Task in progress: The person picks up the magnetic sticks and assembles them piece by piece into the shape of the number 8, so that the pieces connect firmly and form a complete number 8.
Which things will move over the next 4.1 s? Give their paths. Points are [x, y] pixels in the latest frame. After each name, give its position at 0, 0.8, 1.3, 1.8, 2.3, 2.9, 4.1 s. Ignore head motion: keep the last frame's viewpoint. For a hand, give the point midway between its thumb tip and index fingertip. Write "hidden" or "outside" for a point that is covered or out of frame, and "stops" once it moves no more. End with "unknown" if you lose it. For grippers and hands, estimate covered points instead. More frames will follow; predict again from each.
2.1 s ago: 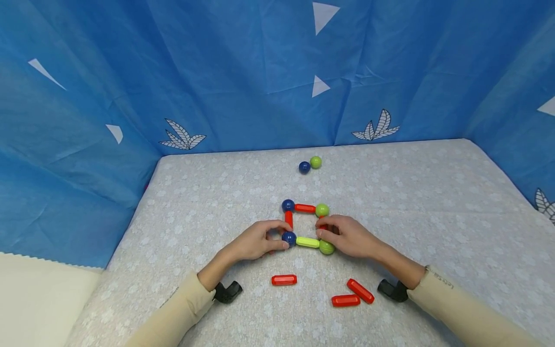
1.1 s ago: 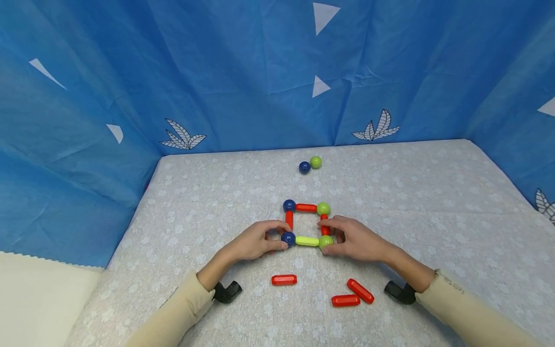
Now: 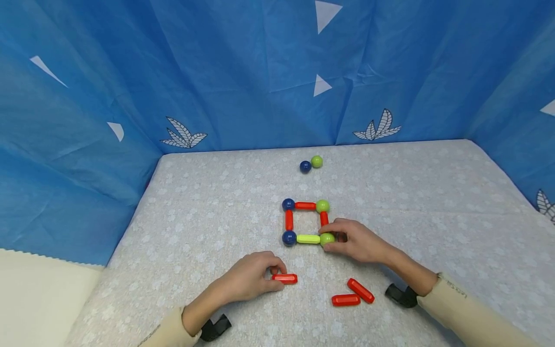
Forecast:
red magnetic stick: [284, 279] [284, 256] stops
left hand: [284, 285] [283, 263] [288, 262] [289, 258] [288, 262] [287, 260] [306, 162]

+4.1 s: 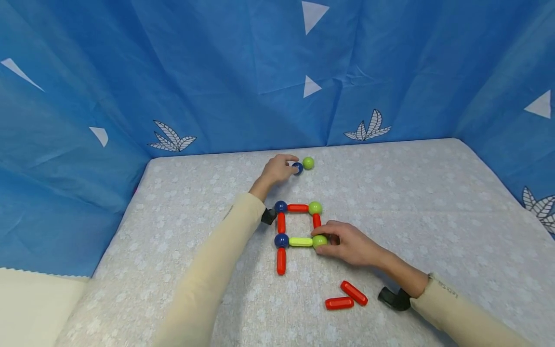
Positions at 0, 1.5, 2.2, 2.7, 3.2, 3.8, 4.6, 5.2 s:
blue magnetic ball: [297, 168] [275, 223] [270, 280] [275, 283] stops
left hand: [298, 164] [273, 223] [271, 284] [277, 287] stops

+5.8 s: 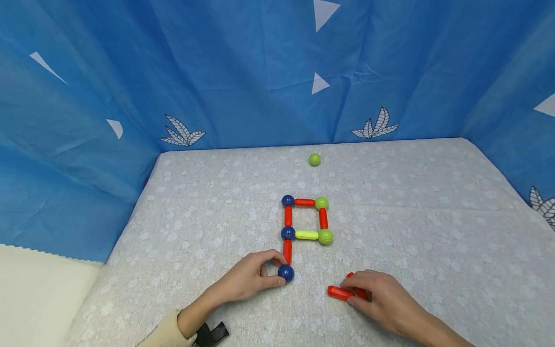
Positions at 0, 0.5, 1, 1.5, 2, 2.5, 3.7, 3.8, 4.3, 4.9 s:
red magnetic stick: [341, 294] [328, 282] [307, 274] stops
right hand: [344, 301] [331, 290] [311, 282] [311, 281] [311, 281] [319, 230] [314, 156] [314, 156] [316, 157] [310, 162]

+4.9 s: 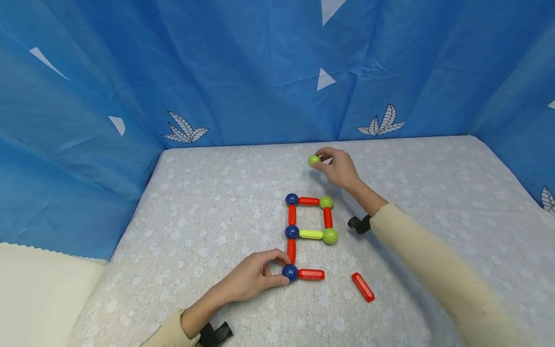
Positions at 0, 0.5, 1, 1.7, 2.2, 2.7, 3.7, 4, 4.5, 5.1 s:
green magnetic ball: [314, 161] [327, 205] [339, 251] [337, 269] [334, 278] stops
red magnetic stick: [362, 287] [362, 287] [362, 287] [362, 287] hidden hidden [364, 290] [355, 270] [339, 256] [335, 257]
right hand: [314, 160] [327, 206] [339, 257] [337, 276] [335, 285] [336, 285] [360, 287] [354, 269] [341, 256] [332, 255]

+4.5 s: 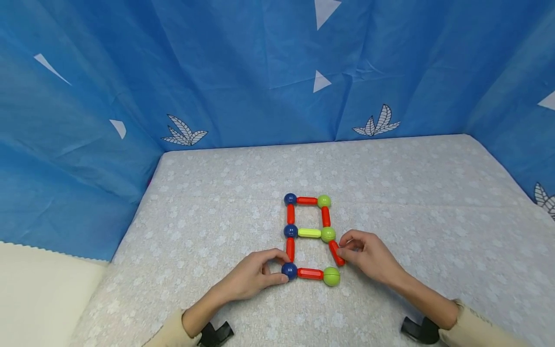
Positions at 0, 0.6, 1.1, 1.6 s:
right hand: [338, 254] [330, 253] [326, 255] [325, 255]

